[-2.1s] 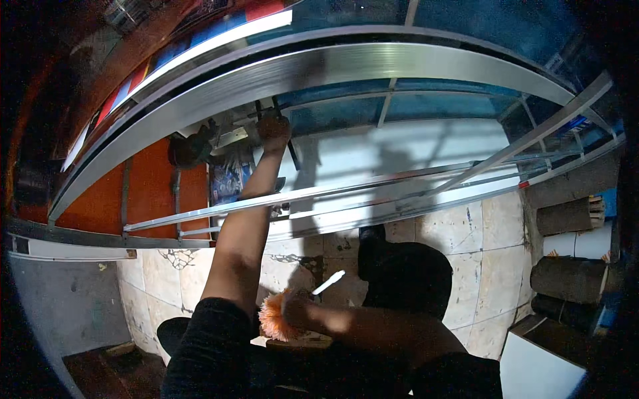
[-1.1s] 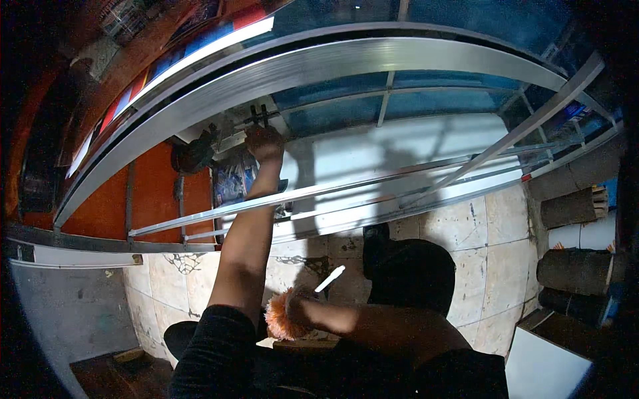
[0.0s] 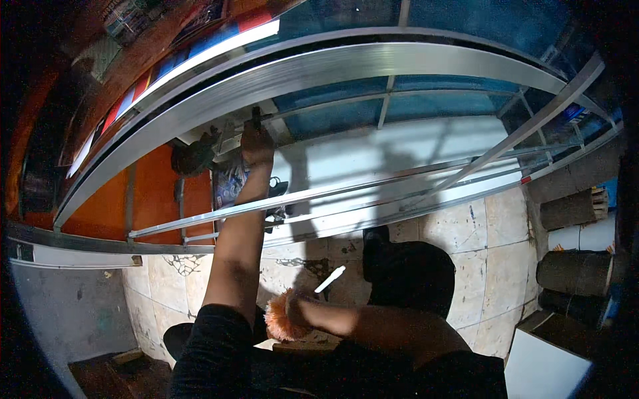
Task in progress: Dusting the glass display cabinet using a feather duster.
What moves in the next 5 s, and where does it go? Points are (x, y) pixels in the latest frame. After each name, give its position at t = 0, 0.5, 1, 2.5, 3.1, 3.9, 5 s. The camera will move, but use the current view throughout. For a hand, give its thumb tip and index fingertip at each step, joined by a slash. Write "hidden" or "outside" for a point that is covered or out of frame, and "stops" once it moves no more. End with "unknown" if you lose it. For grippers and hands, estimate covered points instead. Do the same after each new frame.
orange feather duster: (283, 317) (280, 318) (295, 315) (283, 306) (207, 309) (202, 286) (213, 314)
long black metal bar: (259, 132) (255, 145) stops
short flat black metal bar: hidden hidden (259, 225) (199, 300) (156, 305) (184, 315) (157, 307)
left hand: (263, 125)/(256, 128) (283, 225)/(275, 213) (272, 236)/(265, 230) (175, 305)/(211, 308) (162, 332)/(171, 307) (169, 327)/(181, 317) (168, 327)/(176, 306)
right hand: (268, 319)/(276, 323) (279, 307)/(277, 318) (308, 297)/(306, 305) (316, 295)/(317, 290) (260, 314)/(251, 307) (258, 298)/(252, 290) (275, 319)/(273, 312)

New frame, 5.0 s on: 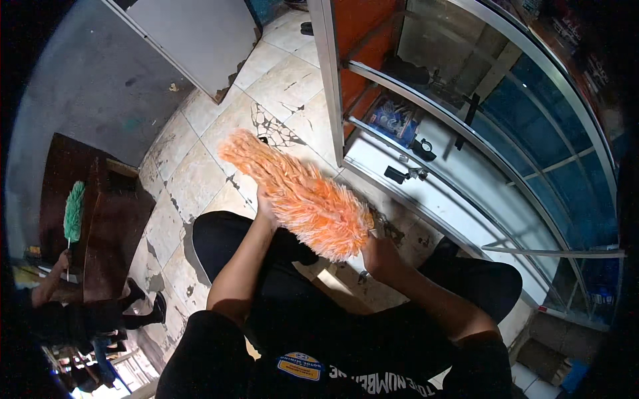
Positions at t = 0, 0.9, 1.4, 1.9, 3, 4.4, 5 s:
orange feather duster: (303, 198) (327, 170) (307, 201) (334, 182) (380, 263) (332, 253) (322, 252)
short flat black metal bar: (263, 143) (275, 172) (268, 152) (259, 166) (412, 119) (405, 97) (425, 125)
left hand: (252, 170)/(284, 160) (267, 165)/(292, 162) (267, 171)/(279, 170) (255, 167)/(266, 171) (421, 135)/(418, 131) (409, 125)/(411, 111) (426, 145)/(426, 133)
right hand: (363, 248)/(363, 241) (381, 222)/(382, 217) (371, 232)/(369, 224) (376, 226)/(375, 224) (410, 280)/(388, 294) (347, 231)/(340, 240) (338, 235)/(326, 236)

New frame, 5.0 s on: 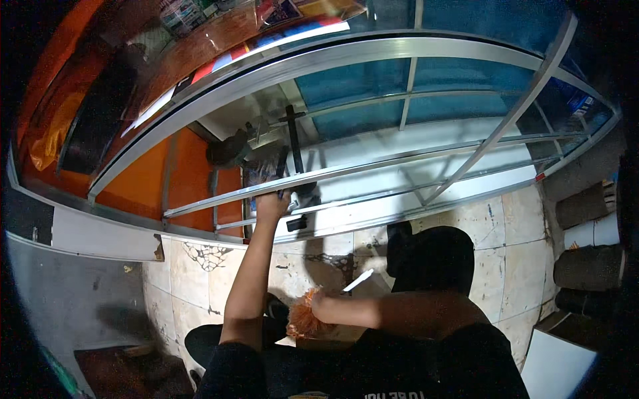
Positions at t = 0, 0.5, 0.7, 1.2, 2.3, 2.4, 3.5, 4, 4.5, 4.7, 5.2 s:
orange feather duster: (306, 315) (306, 316) (312, 310) (308, 313) (309, 312) (308, 312) (308, 314) (314, 313) (315, 312) (313, 314) (299, 294)
short flat black metal bar: (282, 168) (283, 157) (302, 144) (298, 149) (295, 144) (295, 143) stops
small black rectangular block: (297, 223) (297, 223) (297, 223) (297, 223) (297, 223) (297, 223) hidden (298, 223) (297, 223) (289, 227) (234, 273)
left hand: (288, 189)/(280, 179) (286, 180)/(282, 173) (303, 168)/(299, 161) (300, 173)/(295, 164) (299, 164)/(292, 157) (299, 162)/(291, 155) (328, 209)/(323, 204) (296, 230)/(291, 222) (296, 233)/(289, 221) (290, 236)/(281, 223) (229, 280)/(220, 262)
right hand: (307, 293)/(298, 302) (309, 290)/(294, 302) (307, 292)/(305, 314) (302, 291)/(296, 313) (290, 283)/(272, 300) (292, 282)/(274, 300) (317, 292)/(301, 306) (331, 297)/(322, 300) (337, 289)/(329, 287) stops

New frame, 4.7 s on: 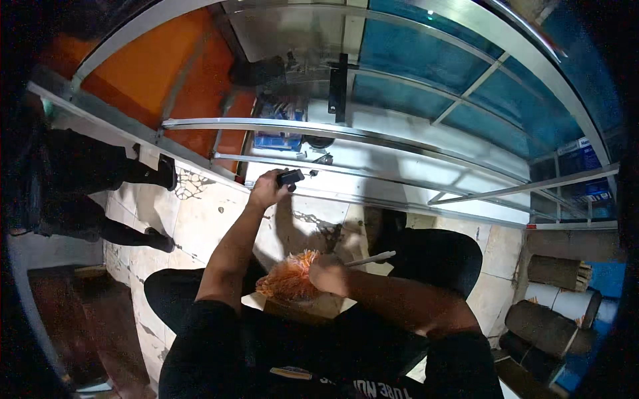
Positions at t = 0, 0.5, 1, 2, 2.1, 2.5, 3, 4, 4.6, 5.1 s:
orange feather duster: (290, 278) (284, 255) (256, 236) (237, 228) (243, 225) (240, 244) (242, 234) (234, 234) (242, 211) (234, 235)
small black rectangular block: (290, 178) (221, 216) (170, 236) (188, 233) (190, 233) hidden hidden hidden (177, 219) (184, 226)
left hand: (287, 187)/(281, 171) (214, 221)/(208, 198) (152, 230)/(164, 209) (167, 219)/(191, 201) (163, 223)/(191, 201) (147, 232)/(177, 204) (153, 227)/(183, 198) (150, 225)/(177, 206) (167, 212)/(175, 204) (158, 219)/(182, 197)
right hand: (315, 257)/(310, 251) (322, 262)/(319, 254) (316, 265)/(317, 254) (311, 266)/(313, 262) (315, 261)/(318, 259) (315, 276)/(318, 272) (323, 269)/(324, 265) (315, 263)/(320, 261) (315, 259)/(319, 253) (311, 259)/(317, 261)

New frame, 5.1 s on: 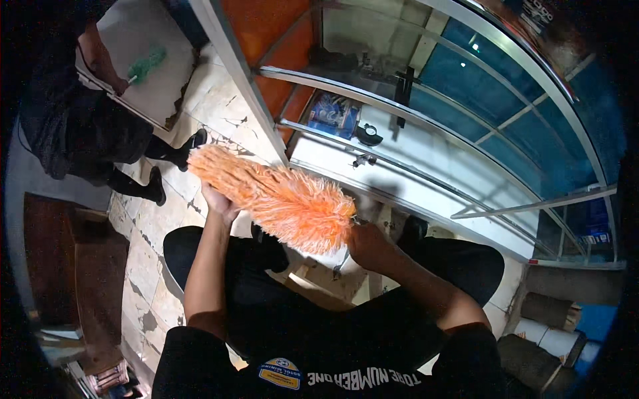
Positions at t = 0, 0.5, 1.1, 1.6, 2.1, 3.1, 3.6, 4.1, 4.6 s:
orange feather duster: (280, 199) (312, 176) (354, 151) (379, 145) (350, 229) (337, 238) (341, 246) (341, 253) (333, 261)
small black rectangular block: (231, 178) (239, 186) (264, 195) (263, 208) (281, 177) (322, 89) (328, 85) stops
left hand: (203, 165)/(234, 151) (222, 166)/(245, 168) (273, 190)/(269, 197) (265, 191)/(272, 199) (274, 161)/(278, 165) (320, 112)/(310, 93) (357, 201)/(356, 197) (364, 151)/(361, 141) (374, 133)/(372, 130)
right hand: (351, 236)/(356, 239) (378, 219)/(378, 215) (400, 205)/(398, 199) (413, 190)/(407, 189) (377, 228)/(376, 235) (363, 238)/(366, 233) (366, 235)/(372, 237) (350, 244)/(354, 240) (329, 251)/(332, 244)

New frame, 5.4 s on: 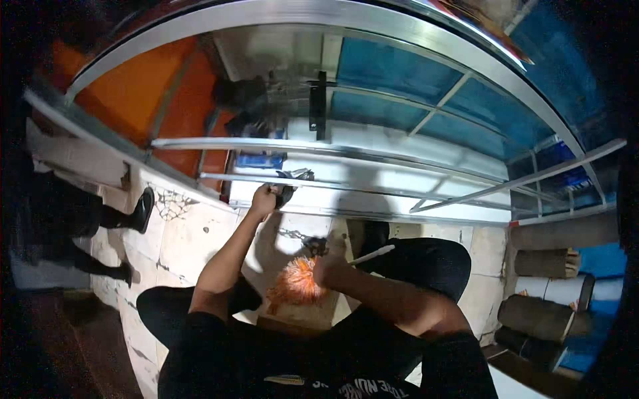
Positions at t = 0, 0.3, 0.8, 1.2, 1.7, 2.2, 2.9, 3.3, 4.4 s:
orange feather duster: (299, 281) (285, 272) (230, 245) (240, 241) (239, 256) (230, 253) (220, 265) (218, 271) (234, 229)
black semicircular grinder guard: (282, 195) (235, 235) (153, 283) (174, 278) (166, 268) (170, 266) hidden hidden (178, 269)
left hand: (278, 186)/(279, 192) (233, 213)/(247, 223) (144, 272)/(168, 257) (158, 269)/(184, 255) (150, 271)/(174, 264) (163, 272)/(183, 260) (169, 270)/(191, 243) (165, 272)/(188, 246) (161, 253)/(186, 249)
right hand: (324, 271)/(323, 266) (313, 269)/(313, 266) (295, 274)/(293, 271) (290, 273)/(287, 269) (288, 281)/(282, 271) (275, 295)/(274, 285) (273, 299)/(277, 300) (274, 307)/(279, 305) (299, 273)/(298, 268)

